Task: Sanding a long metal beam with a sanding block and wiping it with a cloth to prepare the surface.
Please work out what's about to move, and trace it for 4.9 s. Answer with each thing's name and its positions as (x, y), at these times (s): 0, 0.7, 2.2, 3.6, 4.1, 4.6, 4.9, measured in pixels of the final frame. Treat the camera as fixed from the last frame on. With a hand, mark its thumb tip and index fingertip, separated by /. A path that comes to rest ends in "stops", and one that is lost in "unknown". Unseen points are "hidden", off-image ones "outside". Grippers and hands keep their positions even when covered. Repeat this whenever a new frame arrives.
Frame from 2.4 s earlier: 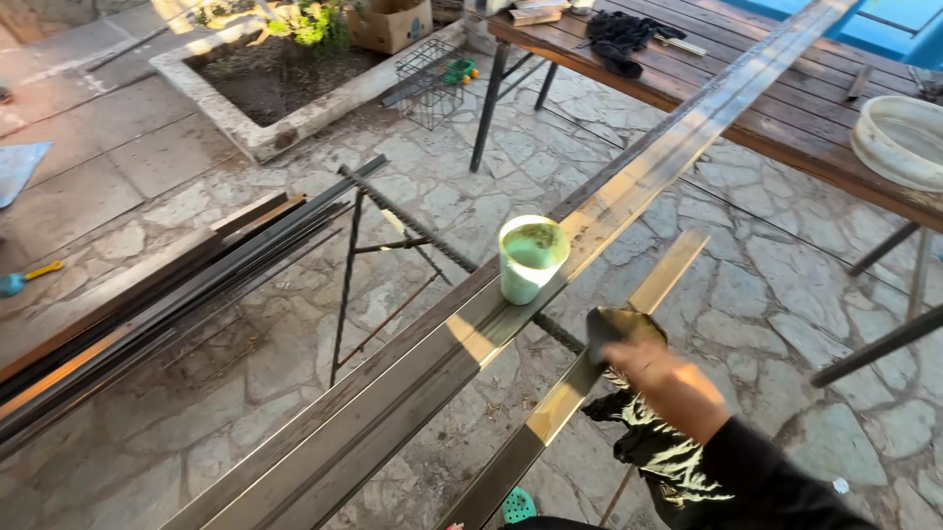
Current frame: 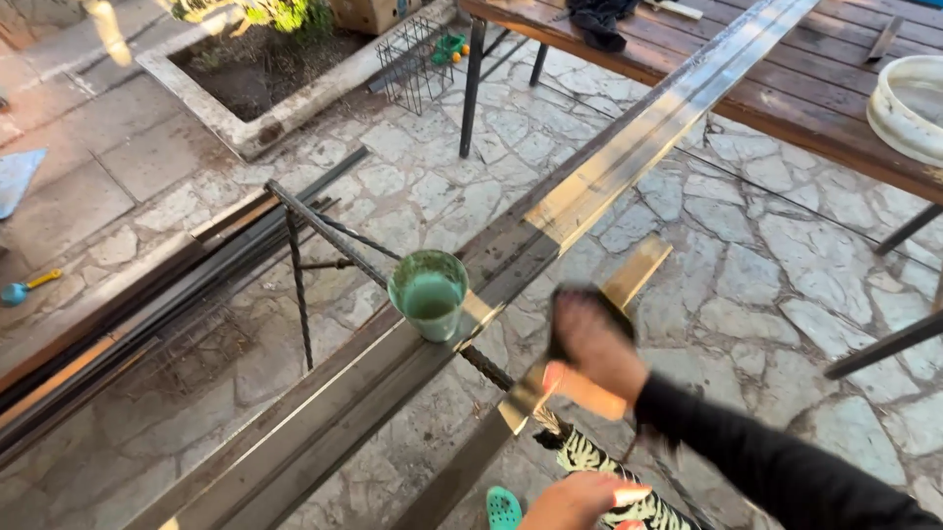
black sandpaper sheet: (586, 318) (648, 269) (583, 348) (608, 314) (607, 317) (540, 406) (451, 510)
dark green cloth: (619, 478) outside hidden hidden hidden outside outside
left hand: (649, 516)/(655, 482) outside/(705, 505) unknown
right hand: (558, 358)/(563, 323) (587, 287)/(625, 242) (547, 378)/(566, 321) (577, 331)/(610, 280) (574, 336)/(612, 278) (497, 456)/(511, 383) outside/(415, 473)

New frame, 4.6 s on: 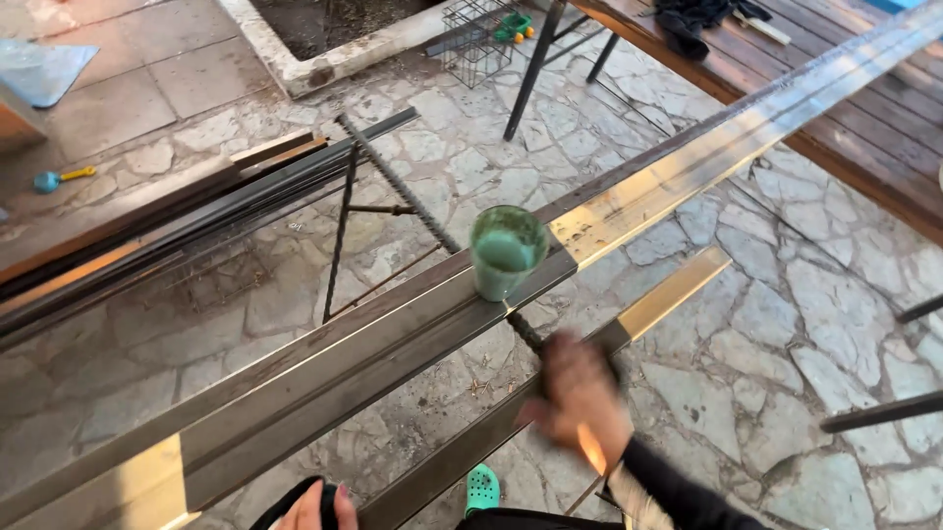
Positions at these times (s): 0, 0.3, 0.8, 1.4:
black sandpaper sheet: (575, 371) (477, 446) (507, 420) (463, 441)
dark green cloth: (299, 506) outside outside (295, 514)
left hand: (339, 486)/(317, 479) (334, 481)/(328, 488) (306, 507)/(301, 506) (327, 494)/(319, 491)
right hand: (522, 410)/(550, 344) (409, 519)/(448, 406) (452, 446)/(500, 382) (388, 484)/(440, 396)

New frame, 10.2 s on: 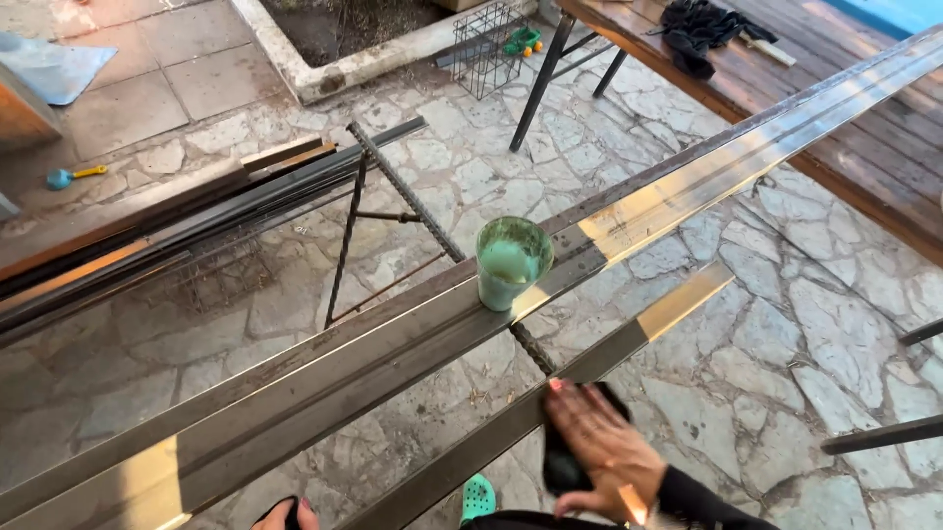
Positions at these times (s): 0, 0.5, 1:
black sandpaper sheet: (581, 434) (579, 411) (635, 360)
right hand: (550, 501)/(549, 389) (538, 471)/(553, 368) (590, 394)/(614, 334)

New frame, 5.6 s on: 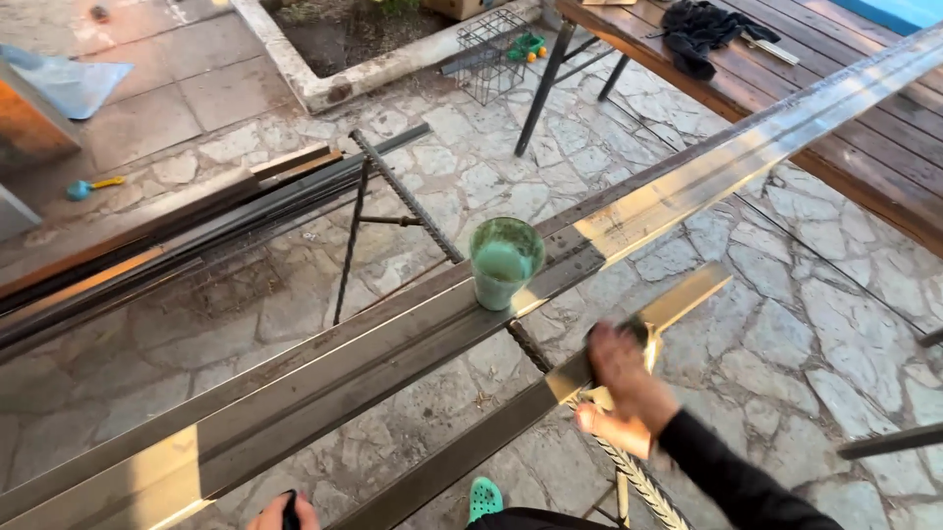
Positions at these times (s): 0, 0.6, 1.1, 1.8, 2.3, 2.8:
black sandpaper sheet: (619, 353) (612, 369) (610, 380) (584, 410) (590, 387) (592, 407)
right hand: (582, 420)/(597, 336) (576, 456)/(572, 358) (567, 449)/(562, 364) (544, 481)/(543, 379) (538, 456)/(541, 364) (549, 478)/(546, 379)

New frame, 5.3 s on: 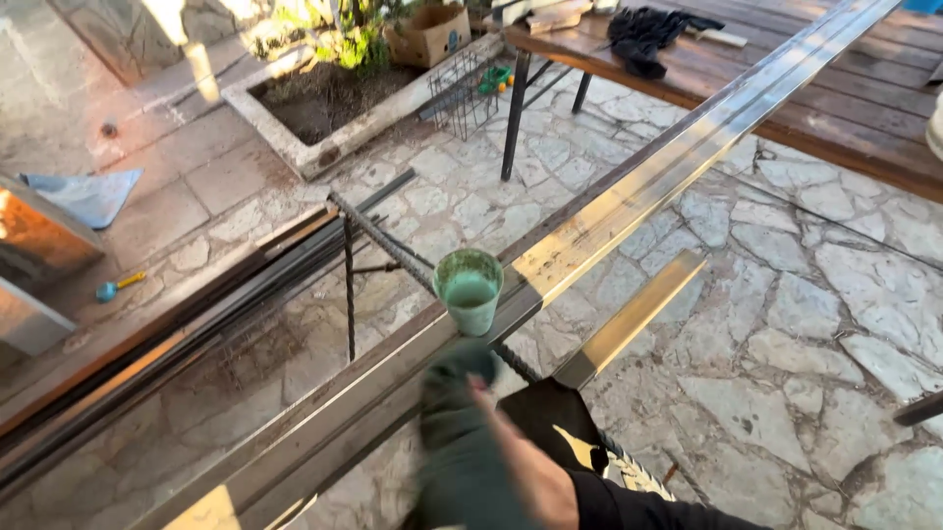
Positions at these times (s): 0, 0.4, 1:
dark green cloth: (464, 437) (709, 272) (602, 351)
right hand: (419, 529)/(403, 461) (727, 309)/(759, 233) (594, 378)/(594, 331)

